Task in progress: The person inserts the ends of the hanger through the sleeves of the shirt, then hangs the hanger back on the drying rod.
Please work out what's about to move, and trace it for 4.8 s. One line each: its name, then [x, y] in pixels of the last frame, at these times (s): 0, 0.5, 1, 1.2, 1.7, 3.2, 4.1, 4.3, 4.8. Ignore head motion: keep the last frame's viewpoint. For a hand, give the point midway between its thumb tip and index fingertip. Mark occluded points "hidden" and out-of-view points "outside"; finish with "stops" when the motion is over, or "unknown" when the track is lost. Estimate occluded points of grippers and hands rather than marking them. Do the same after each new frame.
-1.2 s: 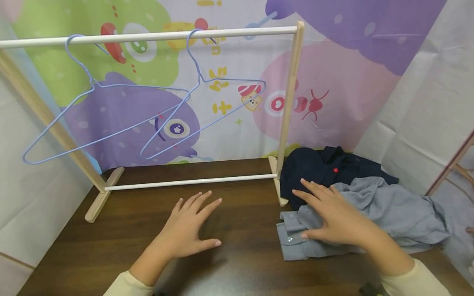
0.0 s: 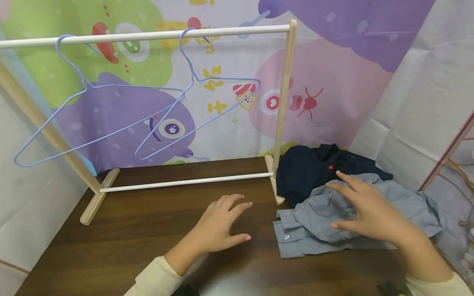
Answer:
gray button-up shirt: [344, 214] [344, 214] [344, 214] [344, 214] [344, 214] [355, 214] [351, 216] [351, 218] [349, 222]
left hand: [248, 216] [257, 216] [267, 221] [272, 223] [278, 223] [288, 218] [300, 211] [299, 211] [297, 216]
right hand: [321, 203] [334, 199] [345, 196] [350, 194] [365, 191] [388, 197] [385, 208] [383, 209] [383, 212]

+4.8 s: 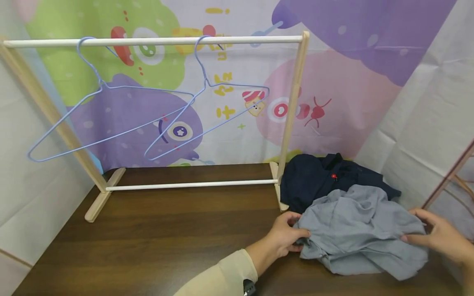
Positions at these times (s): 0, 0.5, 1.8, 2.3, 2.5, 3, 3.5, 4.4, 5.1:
gray button-up shirt: [360, 230] [359, 231] [333, 218] [319, 212] [310, 210] [287, 211] [272, 213] [247, 209] [240, 209]
left hand: [302, 224] [299, 229] [273, 216] [258, 209] [251, 208] [233, 212] [220, 214] [199, 212] [197, 216]
right hand: [388, 224] [388, 226] [365, 213] [351, 206] [343, 205] [320, 203] [305, 204] [278, 200] [269, 199]

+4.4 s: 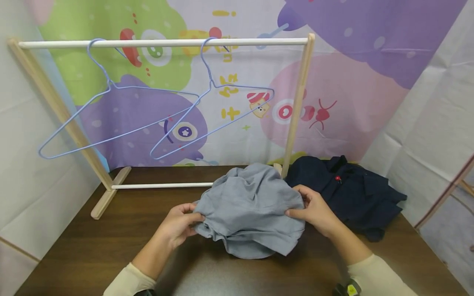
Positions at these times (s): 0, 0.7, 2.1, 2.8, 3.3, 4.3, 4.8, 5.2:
gray button-up shirt: [250, 210] [244, 210] [236, 209] [235, 208] [238, 209] stops
left hand: [203, 212] [200, 215] [199, 203] [229, 220] [236, 216] [226, 193] [228, 177] [229, 165]
right hand: [282, 202] [272, 200] [277, 211] [265, 217] [268, 212] [280, 198] [274, 203] [269, 207]

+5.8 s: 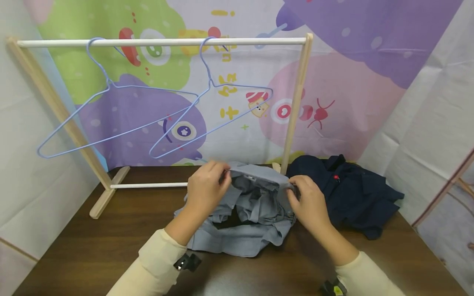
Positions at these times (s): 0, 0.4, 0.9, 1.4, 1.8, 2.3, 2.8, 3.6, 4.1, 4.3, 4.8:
gray button-up shirt: [243, 209] [247, 209] [253, 221] [255, 227] [257, 226] [255, 222] [256, 218] [256, 228] [255, 220] stops
left hand: [226, 169] [228, 175] [227, 185] [231, 184] [235, 181] [236, 190] [230, 186] [223, 187] [215, 167] [210, 165] [207, 162]
right hand: [283, 184] [292, 179] [292, 192] [291, 190] [289, 184] [290, 176] [297, 170] [299, 170] [290, 157] [285, 158] [283, 158]

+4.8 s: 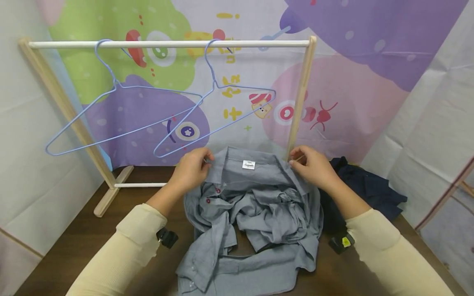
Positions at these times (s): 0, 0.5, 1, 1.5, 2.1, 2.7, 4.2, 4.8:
left hand: [210, 162] [209, 161] [208, 163] [210, 163] [208, 166] [206, 167] [148, 170] [111, 145]
right hand: [286, 159] [292, 170] [303, 155] [303, 140] [300, 147] [301, 150] [302, 162] [302, 164]

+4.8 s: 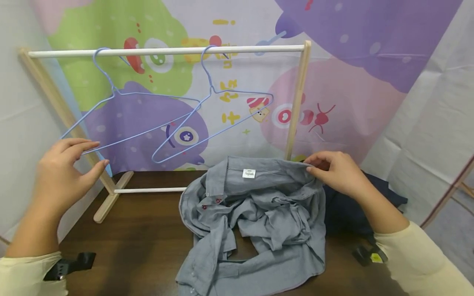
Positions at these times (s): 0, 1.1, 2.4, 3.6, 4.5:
light blue wire hanger: [119, 119] [120, 120] [107, 121] [122, 174] [134, 191]
left hand: [109, 152] [82, 125] [66, 130] [83, 185] [92, 206]
right hand: [300, 167] [299, 169] [297, 173] [296, 176] [295, 178]

